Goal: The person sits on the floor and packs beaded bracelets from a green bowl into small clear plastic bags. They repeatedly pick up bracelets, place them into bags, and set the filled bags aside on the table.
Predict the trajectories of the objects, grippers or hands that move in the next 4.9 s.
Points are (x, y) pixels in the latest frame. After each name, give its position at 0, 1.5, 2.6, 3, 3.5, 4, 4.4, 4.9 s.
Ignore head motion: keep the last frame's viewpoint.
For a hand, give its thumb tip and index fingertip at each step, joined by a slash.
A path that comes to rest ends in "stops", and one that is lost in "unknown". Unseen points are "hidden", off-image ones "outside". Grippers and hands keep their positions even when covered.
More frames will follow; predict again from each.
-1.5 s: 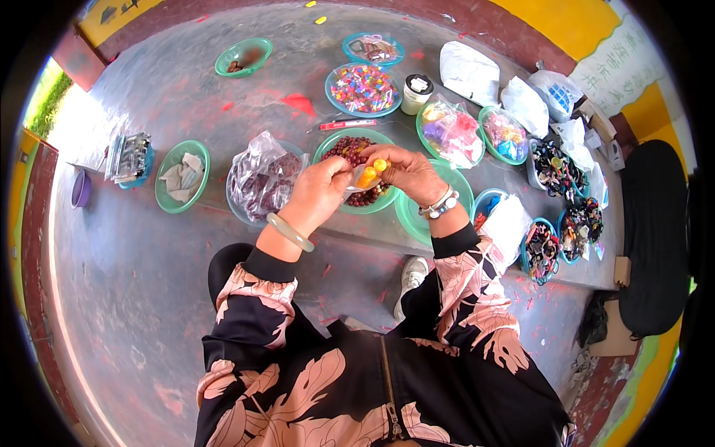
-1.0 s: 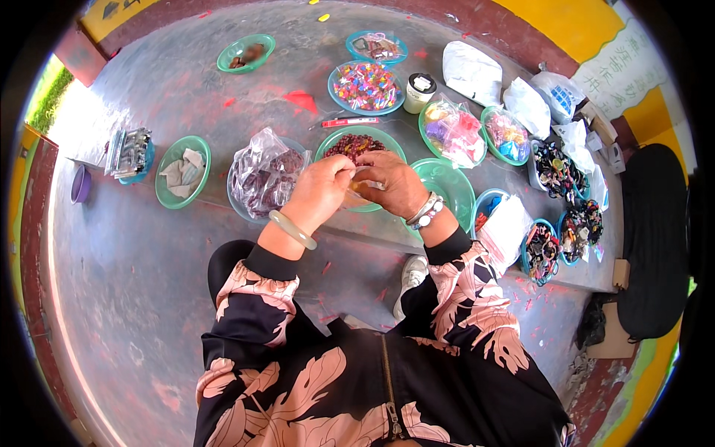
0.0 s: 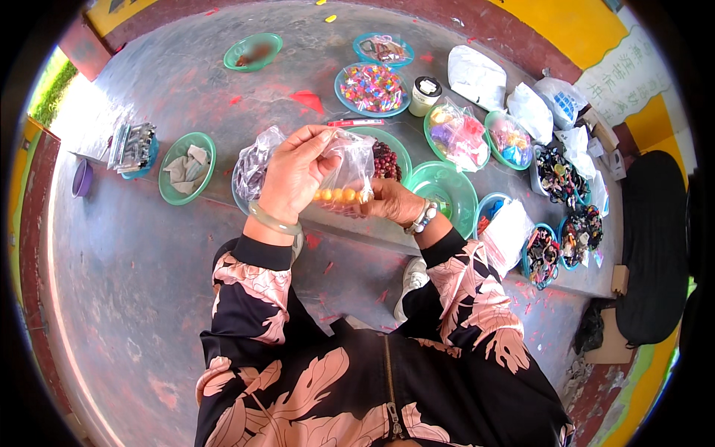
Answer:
yellow beaded bracelet: (338, 196) (360, 151) (370, 166) (381, 162) (371, 166) (351, 173) (291, 174) (280, 194)
small clear plastic bag: (344, 171) (380, 159) (376, 164) (391, 159) (376, 160) (359, 169) (303, 163) (288, 185)
left hand: (320, 134)/(332, 130) (352, 157)/(345, 146) (346, 153)/(338, 139) (362, 158)/(363, 155) (365, 163)/(362, 158) (347, 168)/(353, 158) (280, 167)/(289, 157) (276, 188)/(277, 183)
right hand: (353, 214)/(341, 192) (378, 160)/(367, 155) (395, 153)/(370, 146) (407, 148)/(386, 139) (395, 151)/(387, 141) (381, 160)/(366, 156) (376, 158)/(360, 156) (376, 163)/(360, 164)

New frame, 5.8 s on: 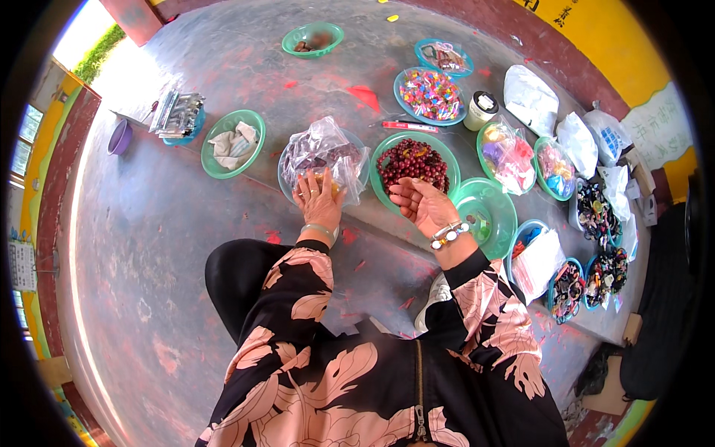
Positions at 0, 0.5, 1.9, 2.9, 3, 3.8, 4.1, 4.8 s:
small clear plastic bag: (334, 174) (337, 170) (344, 189) stops
small clear plastic bag: hidden hidden hidden (544, 243) (550, 230) (419, 182) (418, 173) (428, 182)
left hand: (344, 194)/(326, 170) (351, 192)/(329, 164) (439, 190)/(424, 194) (441, 205)/(427, 205) (445, 207)/(431, 207) (444, 198)/(435, 198) (433, 191)/(431, 194) (431, 194)/(432, 196)
right hand: (416, 180)/(402, 181) (422, 178)/(408, 180) (531, 261)/(533, 261) (549, 244)/(546, 248) (555, 232)/(552, 234) (443, 203)/(445, 206) (439, 202)/(436, 190) (440, 204)/(433, 196)

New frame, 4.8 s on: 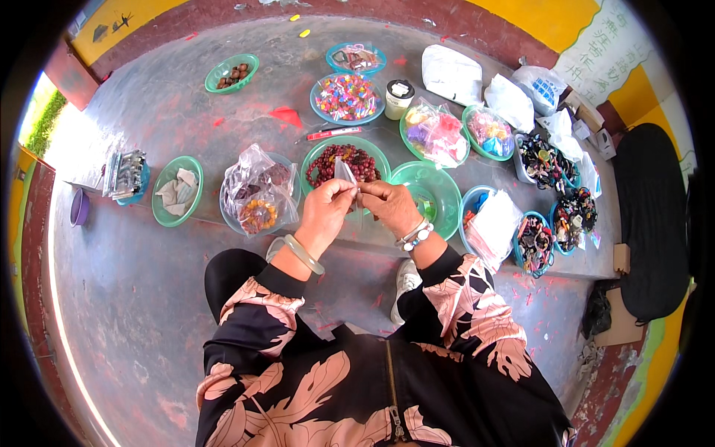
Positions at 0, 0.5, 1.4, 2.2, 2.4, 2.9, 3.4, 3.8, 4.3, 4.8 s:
small clear plastic bag: (346, 179) (348, 181) (349, 196) (355, 207) (354, 207) (337, 211) (277, 183) (284, 185) (312, 193) (339, 201)
dark red beaded bracelet: hidden hidden hidden hidden hidden hidden hidden (356, 176) (366, 156) (354, 176)
left hand: (352, 190)/(355, 192) (352, 192)/(353, 195) (350, 201)/(343, 189) (340, 214)/(346, 206) (331, 205)/(338, 199) (313, 211)/(314, 214) (257, 182)/(254, 181) (264, 182)/(263, 182) (291, 187)/(290, 189) (319, 192)/(316, 193)
right hand: (361, 196)/(356, 191) (361, 194)/(356, 194) (363, 202)/(362, 199) (367, 210)/(363, 205) (379, 207)/(372, 193) (359, 204)/(359, 200) (357, 189)/(357, 187) (360, 180)/(360, 176) (379, 154)/(374, 143) (377, 171)/(367, 158)

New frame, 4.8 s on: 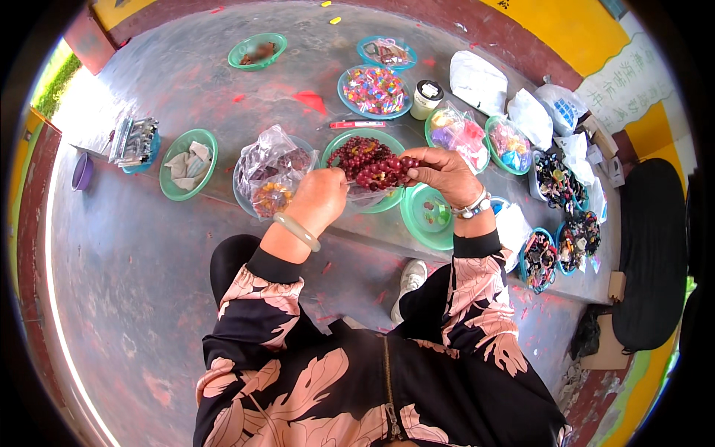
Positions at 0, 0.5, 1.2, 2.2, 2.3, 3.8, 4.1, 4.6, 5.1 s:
small clear plastic bag: (363, 196) (370, 194) (352, 191) (350, 197) (350, 197) (325, 175) (326, 170) (336, 177) (367, 203)
dark red beaded bracelet: (385, 172) (373, 190) (352, 198) (347, 208) (347, 208) (317, 193) (314, 184) (324, 193) (356, 212)
dark red beaded bracelet: hidden hidden hidden hidden hidden hidden (384, 175) (396, 150) (388, 172)
left hand: (344, 183)/(341, 184) (354, 187)/(351, 186) (343, 174)/(339, 178) (339, 175)/(335, 178) (338, 175)/(334, 177) (305, 159)/(302, 163) (309, 159)/(305, 160) (319, 163)/(315, 166) (354, 183)/(348, 183)
right hand: (410, 170)/(400, 156) (390, 192)/(379, 177) (394, 199)/(381, 168) (371, 199)/(362, 183) (371, 199)/(364, 185) (400, 179)/(395, 175) (392, 185)/(388, 181) (408, 149)/(408, 144) (414, 164)/(409, 150)

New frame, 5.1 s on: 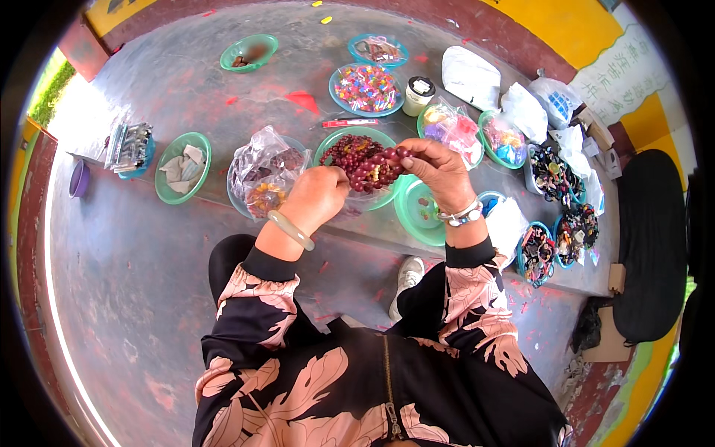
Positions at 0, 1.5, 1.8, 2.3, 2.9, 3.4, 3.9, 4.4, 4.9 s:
small clear plastic bag: (360, 200) (348, 190) (355, 188) (364, 178) (377, 164) (376, 165) (256, 155) (266, 175) (281, 169)
dark red beaded bracelet: (349, 210) (324, 215) (329, 217) (364, 211) (369, 206) (373, 204) (268, 139) hidden hidden
dark red beaded bracelet: (379, 169) (358, 181) (359, 185) (365, 175) (382, 165) (389, 169) (275, 172) hidden hidden
left hand: (345, 181)/(340, 181) (340, 171)/(341, 175) (338, 166)/(345, 173) (324, 136)/(346, 144) (368, 181)/(376, 174) (372, 173)/(378, 176) (256, 150)/(264, 147) (265, 184)/(266, 180) (279, 179)/(279, 173)
right hand: (405, 159)/(399, 146) (381, 176)/(382, 153) (377, 198)/(365, 164) (382, 170)/(372, 160) (416, 140)/(397, 139) (418, 142)/(402, 141) (420, 140)/(400, 139) (412, 143)/(392, 146) (407, 146)/(388, 149)

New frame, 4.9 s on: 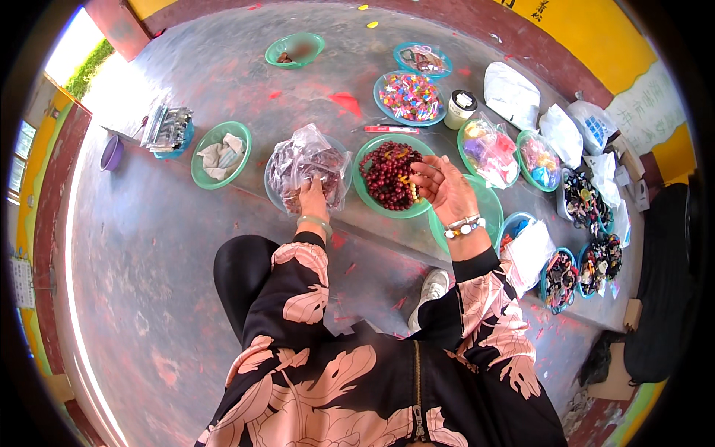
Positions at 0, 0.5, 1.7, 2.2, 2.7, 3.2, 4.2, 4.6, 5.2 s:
small clear plastic bag: hidden hidden hidden hidden hidden hidden (528, 209) (449, 226) (413, 213)
left hand: (309, 179)/(309, 174) (293, 187)/(274, 183) (314, 174)/(292, 162) (309, 171)/(290, 161) (370, 151)/(354, 162) (420, 240)/(403, 237) (416, 233)/(400, 231) (429, 224)/(432, 172) (401, 200)/(400, 200)
right hand: (441, 157)/(422, 159) (425, 161)/(409, 165) (418, 166)/(403, 171) (458, 163)/(443, 165) (576, 210)/(568, 213) (511, 251)/(517, 250) (531, 219)/(528, 218) (460, 231)/(451, 231) (423, 222)/(420, 217)

